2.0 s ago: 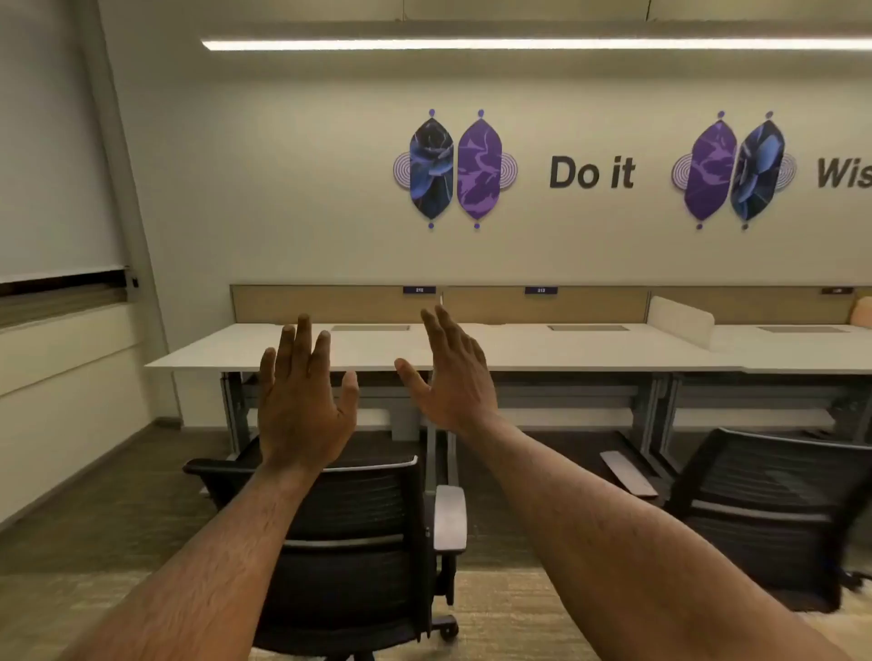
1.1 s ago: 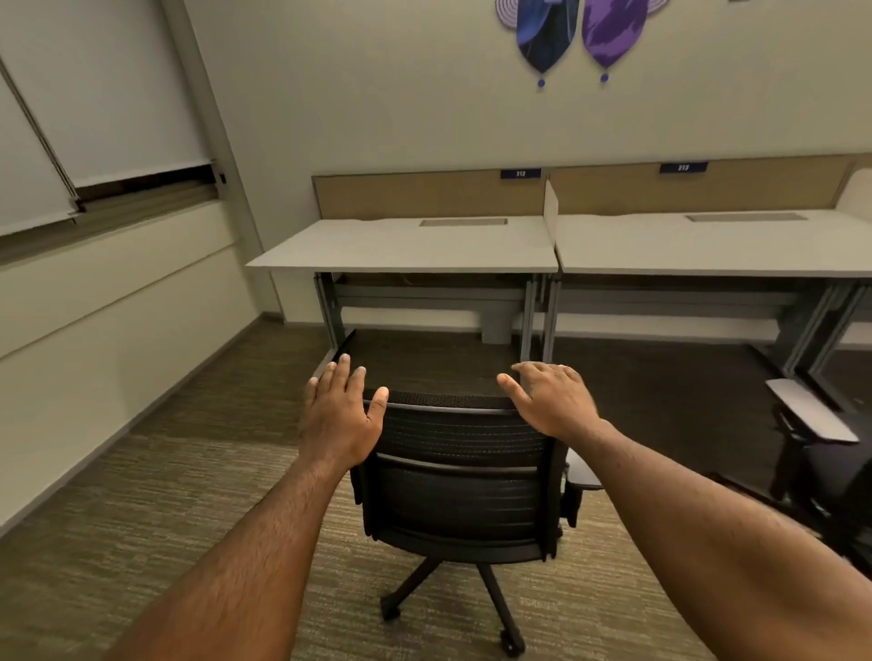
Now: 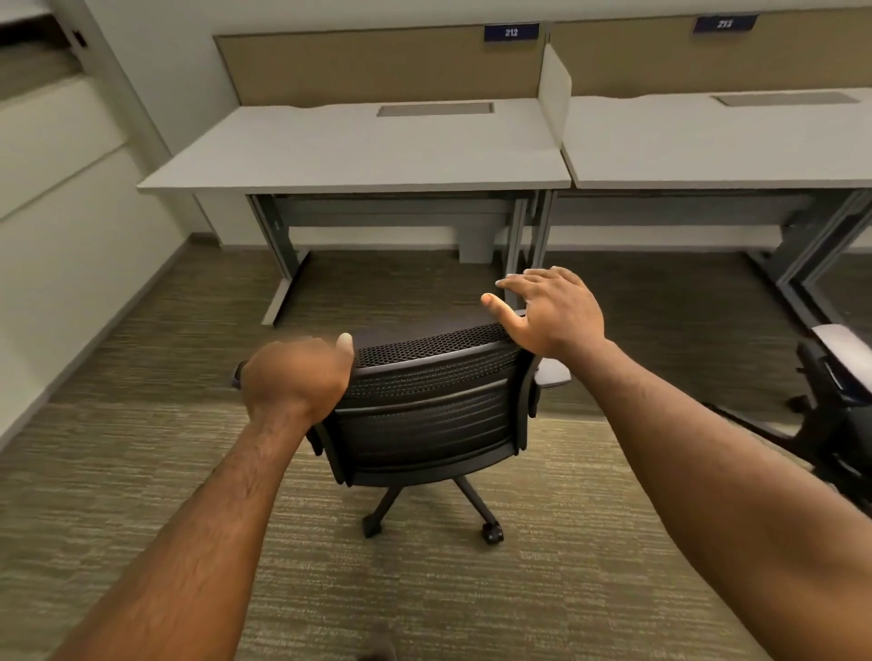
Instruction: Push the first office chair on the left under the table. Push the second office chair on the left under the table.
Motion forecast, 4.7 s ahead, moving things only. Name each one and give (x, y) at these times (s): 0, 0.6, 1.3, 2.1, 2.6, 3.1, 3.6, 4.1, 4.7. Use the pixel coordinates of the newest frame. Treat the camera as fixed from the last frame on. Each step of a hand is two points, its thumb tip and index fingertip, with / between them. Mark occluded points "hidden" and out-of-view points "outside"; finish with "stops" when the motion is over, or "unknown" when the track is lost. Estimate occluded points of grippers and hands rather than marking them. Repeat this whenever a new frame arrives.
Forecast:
black mesh-back office chair: (425, 423) (372, 357) (324, 296) (300, 261) (300, 252) (300, 252) hidden hidden hidden
left hand: (346, 331)/(329, 370) (288, 253)/(279, 285) (236, 195)/(230, 209) (223, 174)/(200, 158) (314, 186)/(302, 163) (516, 265)/(518, 233) outside outside outside
right hand: (488, 294)/(503, 281) (402, 229)/(423, 218) (325, 176)/(350, 170) (306, 179)/(332, 149) (364, 221)/(389, 195) (558, 299)/(615, 283) outside outside outside

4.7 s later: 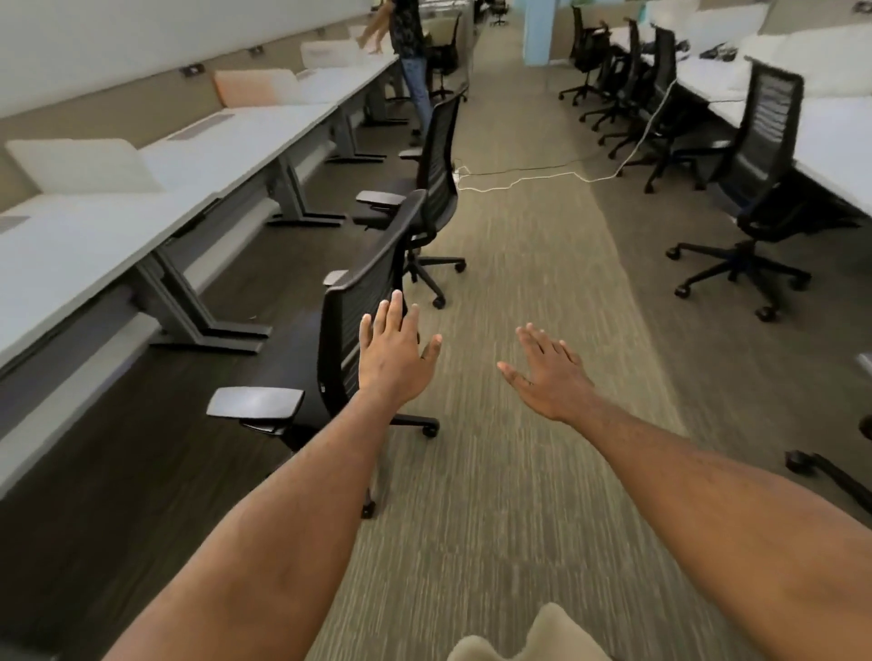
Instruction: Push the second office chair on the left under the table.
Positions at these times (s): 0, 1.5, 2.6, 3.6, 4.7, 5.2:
black mesh-back office chair: (341, 354) (327, 341) (263, 329) (272, 308) stops
black mesh-back office chair: (425, 191) (425, 191) (425, 191) (425, 191) (434, 160) (431, 154)
left hand: (433, 332)/(408, 302) (299, 233)/(286, 266) (180, 211)/(177, 238) (433, 141)/(423, 144) (463, 95)/(448, 96) (448, 85)/(435, 97)
right hand: (501, 360)/(521, 324) (350, 192)/(353, 196) (274, 183)/(273, 182) (455, 134)/(459, 131) (470, 83)/(472, 81) (447, 77)/(445, 88)

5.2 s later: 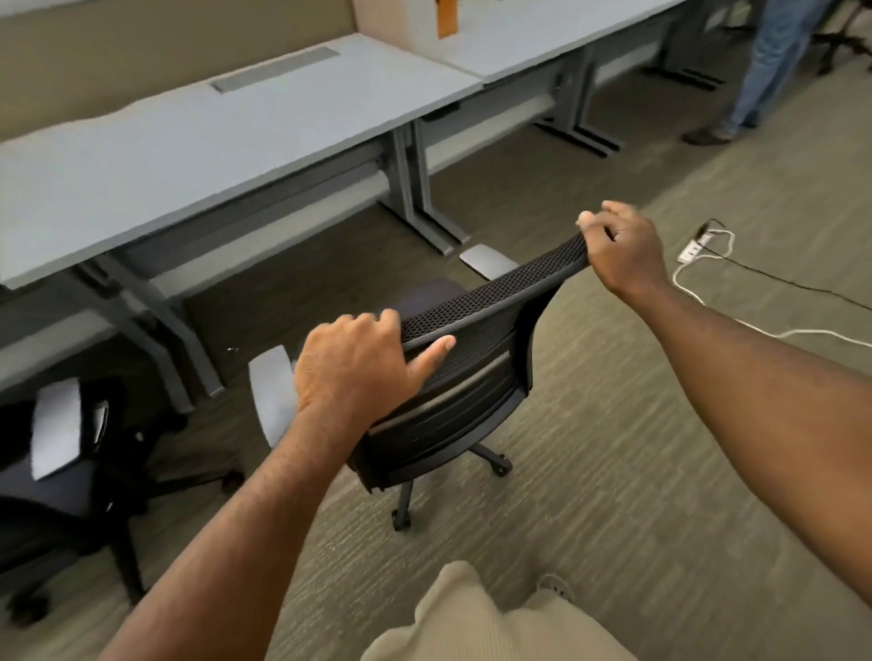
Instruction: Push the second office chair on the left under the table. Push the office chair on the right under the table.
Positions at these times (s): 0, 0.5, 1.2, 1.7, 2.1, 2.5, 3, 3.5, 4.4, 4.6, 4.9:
black mesh-back office chair: (443, 375) (444, 306) (430, 207) (448, 167) (478, 152) (478, 152) hidden hidden hidden hidden hidden
left hand: (455, 331)/(390, 342) (373, 207)/(346, 221) (343, 122)/(336, 146) (388, 150)/(359, 141) (403, 262)/(367, 268) (342, 458)/(290, 498) outside unknown
right hand: (584, 215)/(579, 230) (553, 168)/(539, 178) (506, 97)/(502, 107) (447, 130)/(447, 101) (404, 229)/(381, 208) (331, 428)/(278, 421) outside unknown

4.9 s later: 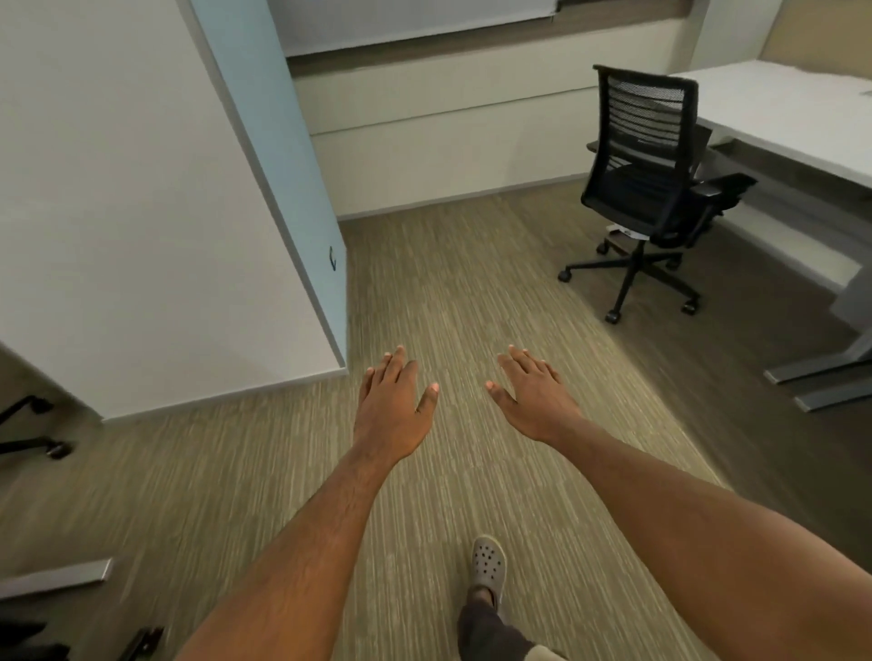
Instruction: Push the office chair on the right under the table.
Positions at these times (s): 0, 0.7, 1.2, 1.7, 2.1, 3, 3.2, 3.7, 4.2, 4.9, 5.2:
black mesh-back office chair: (647, 184) (647, 184) (647, 184) (647, 184) (647, 184) (640, 164) (649, 157) (669, 140) (667, 126) (646, 89) (646, 89)
left hand: (432, 381)/(411, 355) (453, 207)/(441, 200) (488, 142)/(484, 139) (548, 123)/(548, 118) (596, 76)/(598, 63) (635, 62)/(626, 72) (642, 60)/(636, 70) (665, 57)/(661, 69) (667, 59)/(664, 72) (640, 83)/(660, 81) (648, 88)/(677, 92)
right hand: (492, 381)/(503, 350) (496, 214)/(508, 204) (529, 146)/(546, 141) (599, 109)/(619, 105) (641, 74)/(664, 67) (658, 69)/(685, 83) (665, 70)/(691, 84) (689, 69)/(711, 83) (690, 69)/(718, 83) (655, 90)/(684, 88) (652, 104)/(682, 107)

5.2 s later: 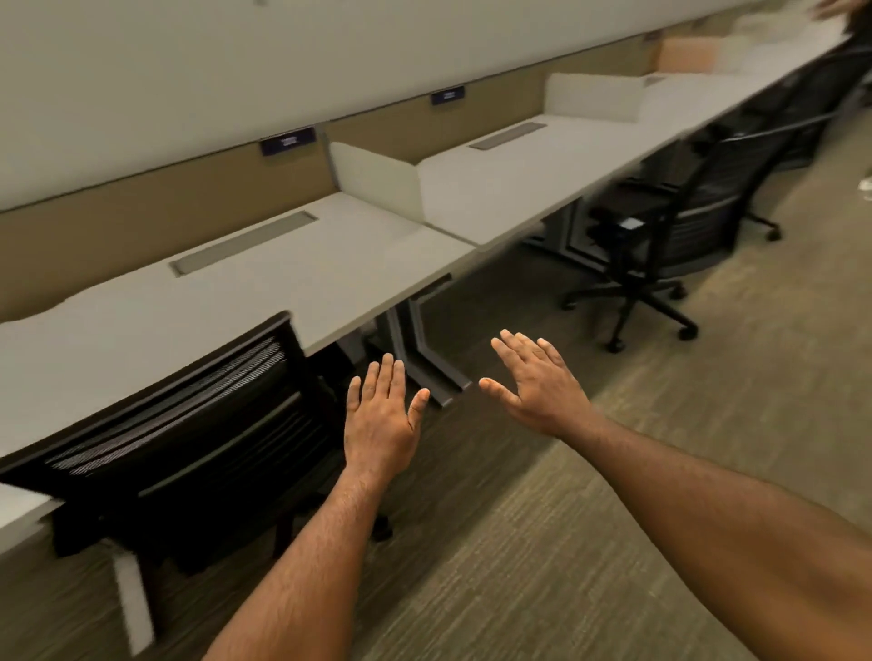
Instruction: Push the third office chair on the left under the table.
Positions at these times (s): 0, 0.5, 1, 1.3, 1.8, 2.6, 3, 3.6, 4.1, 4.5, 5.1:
black mesh-back office chair: (681, 225) (681, 225) (681, 225) (681, 225) (681, 225) (707, 216) (707, 214) (715, 211) (718, 207) (717, 207) (692, 203)
left hand: (423, 392)/(396, 358) (788, 357)/(729, 320) outside outside outside (780, 122)/(741, 124) (778, 131)/(740, 149) (782, 130)/(740, 154) (765, 131)/(740, 154) (762, 129)/(741, 154) (716, 132)/(680, 149)
right hand: (485, 381)/(497, 338) outside outside outside outside (815, 112)/(804, 121) (799, 114)/(794, 130) (798, 116)/(791, 135) (793, 118)/(789, 136) (781, 119)/(771, 130) (734, 120)/(718, 114)

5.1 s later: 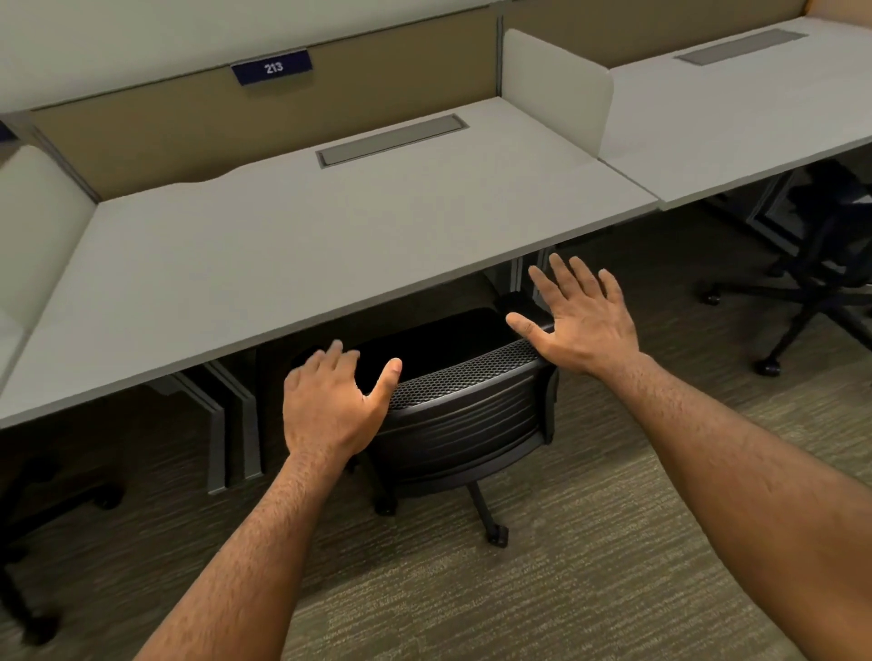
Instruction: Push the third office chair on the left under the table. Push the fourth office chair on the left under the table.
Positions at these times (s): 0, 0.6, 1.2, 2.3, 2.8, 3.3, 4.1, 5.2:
black mesh-back office chair: (456, 423) (372, 376) (336, 345) (387, 305) (387, 305) (387, 305) (387, 305) hidden
black mesh-back office chair: (834, 238) (834, 238) (834, 238) (834, 238) (834, 238) (834, 238) (834, 238) outside
left hand: (389, 358)/(350, 351) (289, 310)/(249, 266) (256, 278)/(226, 246) (598, 301)/(592, 262) outside outside outside outside
right hand: (513, 313)/(535, 262) (399, 280)/(417, 234) (360, 254)/(378, 219) (636, 305)/(674, 286) outside outside outside outside

